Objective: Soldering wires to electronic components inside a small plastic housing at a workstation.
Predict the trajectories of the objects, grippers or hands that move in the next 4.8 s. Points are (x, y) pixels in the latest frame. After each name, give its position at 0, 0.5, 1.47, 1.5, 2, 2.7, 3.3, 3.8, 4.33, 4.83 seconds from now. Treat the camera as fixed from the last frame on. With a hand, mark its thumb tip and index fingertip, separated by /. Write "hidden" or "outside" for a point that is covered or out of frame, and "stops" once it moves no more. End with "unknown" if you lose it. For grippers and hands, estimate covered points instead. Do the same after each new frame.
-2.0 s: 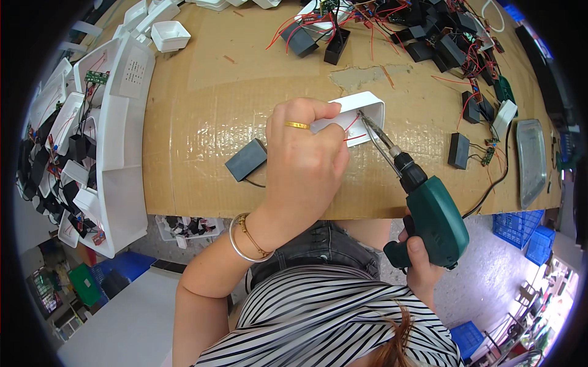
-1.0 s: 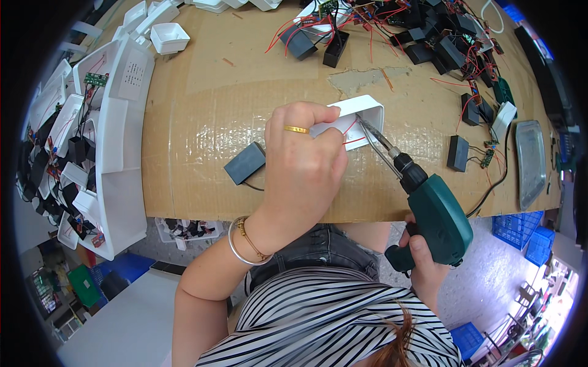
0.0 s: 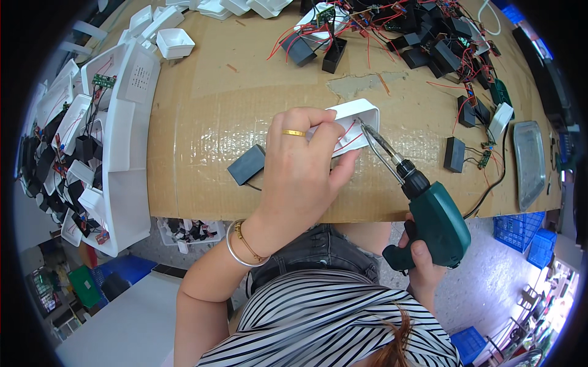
green soldering gun: (435, 219) (434, 219) (442, 230) (443, 230) (435, 226) (449, 233) (460, 244) (436, 231) (438, 217) (437, 215)
white plastic housing: (345, 127) (345, 126) (354, 127) (353, 127) (354, 127) (361, 125) (355, 118) (355, 116) (358, 117) (360, 119)
black capacitor with circuit board and red wires: (247, 165) (246, 165) (256, 164) (256, 165) (257, 168) (254, 175) (253, 169) (254, 169) (260, 169) (259, 169)
left hand: (343, 153)/(338, 137) (340, 140)/(335, 135) (350, 151)/(356, 139) (351, 151)/(356, 139) (352, 139)/(346, 134) (350, 143)/(350, 129) (351, 125)/(346, 120) (352, 122)/(349, 121) (356, 122)/(353, 118) (357, 125)/(355, 119)
right hand: (415, 246)/(419, 210) (415, 245)/(418, 209) (423, 254)/(423, 215) (424, 254)/(423, 215) (414, 250)/(419, 214) (428, 254)/(430, 217) (439, 265)/(439, 224) (414, 251)/(421, 216) (413, 237)/(423, 207) (413, 237)/(422, 205)

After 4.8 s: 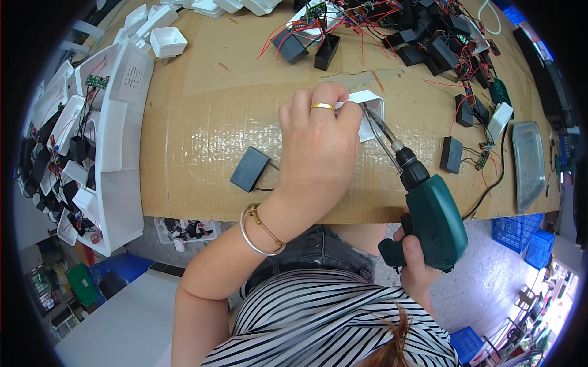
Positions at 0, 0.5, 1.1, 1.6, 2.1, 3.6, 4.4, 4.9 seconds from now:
green soldering gun: (433, 217) (431, 212) (434, 210) (437, 211) (435, 209) (463, 228) (474, 214) (473, 193)
white plastic housing: (353, 117) (354, 117) (355, 116) (355, 116) (355, 115) (357, 115) (239, 205) (173, 238)
right hand: (407, 240)/(417, 206) (404, 236)/(417, 205) (407, 234)/(416, 207) (412, 235)/(421, 203) (410, 233)/(419, 205) (444, 247)/(437, 212) (464, 220)/(450, 197) (464, 199)/(459, 179)

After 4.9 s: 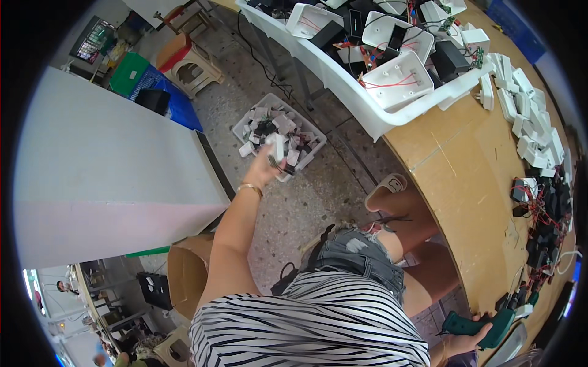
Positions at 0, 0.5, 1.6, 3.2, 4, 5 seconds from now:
green soldering gun: (494, 326) (492, 320) (499, 315) hidden (511, 339) (516, 332)
white plastic housing: (486, 92) (486, 92) (493, 97) (540, 250) stops
black capacitor with circuit board and red wires: (517, 206) (517, 206) (517, 206) (528, 195) (496, 278) (470, 310)
left hand: (271, 143)/(278, 147) (274, 216)/(271, 215) (481, 97)/(493, 85) (551, 157)/(549, 166) (544, 243)/(539, 249) (493, 303)/(495, 300)

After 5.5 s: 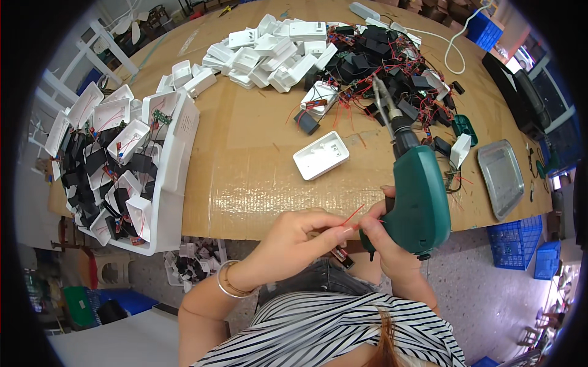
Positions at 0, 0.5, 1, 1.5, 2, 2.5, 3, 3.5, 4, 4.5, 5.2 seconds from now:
green soldering gun: (420, 197) (438, 202) (448, 219) (446, 229) (430, 247) (411, 236) (407, 229) stops
white plastic housing: (321, 155) (321, 155) (321, 155) (338, 163) (341, 169) (338, 166) (340, 165) stops
black capacitor with circuit board and red wires: (344, 259) (256, 195) (277, 200) stops
left hand: (342, 227)/(347, 225) (315, 159)/(312, 154) (336, 211)/(339, 201) (333, 179)/(330, 174) (340, 182)/(337, 180) (335, 178)/(332, 179) stops
right hand: (363, 222)/(383, 188) (391, 222)/(406, 195) (406, 233)/(423, 212) (407, 242)/(419, 218) (406, 266)/(406, 236) (387, 255)/(395, 230) (386, 249)/(393, 225) stops

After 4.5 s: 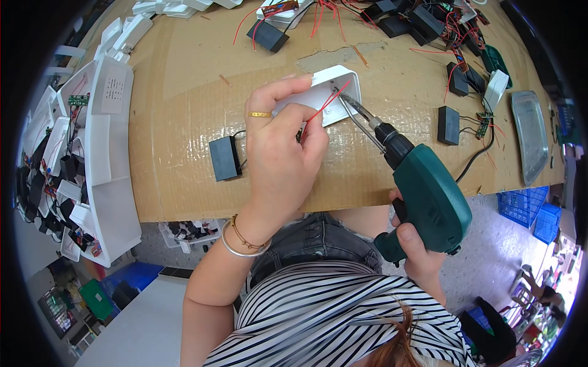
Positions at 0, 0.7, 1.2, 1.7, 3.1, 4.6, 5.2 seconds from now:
right hand: (399, 228)/(410, 181) (402, 228)/(412, 181) (399, 228)/(410, 182) (400, 224)/(409, 186) (411, 234)/(413, 190) (415, 228)/(416, 185) (408, 226)/(410, 183)

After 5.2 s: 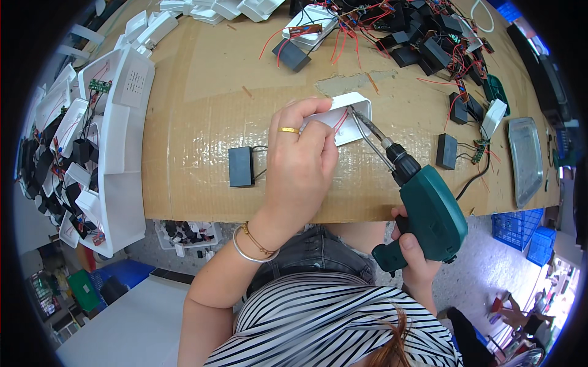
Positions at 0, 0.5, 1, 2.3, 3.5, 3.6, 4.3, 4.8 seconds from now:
green soldering gun: (430, 209) (428, 205) (429, 205) (437, 220) (459, 187) (462, 176) (461, 182) (451, 190)
white plastic housing: (337, 120) (337, 120) hidden (337, 121) (201, 237) (200, 240) hidden hidden
black capacitor with circuit board and red wires: (241, 167) (241, 166) hidden (241, 168) (214, 293) (214, 287) hidden hidden
right hand: (405, 239)/(408, 202) (402, 233)/(409, 197) (403, 233)/(411, 196) (411, 245)/(413, 209) (449, 203)/(435, 180) (453, 195)/(436, 174) (456, 196)/(443, 178) (446, 213)/(426, 191)

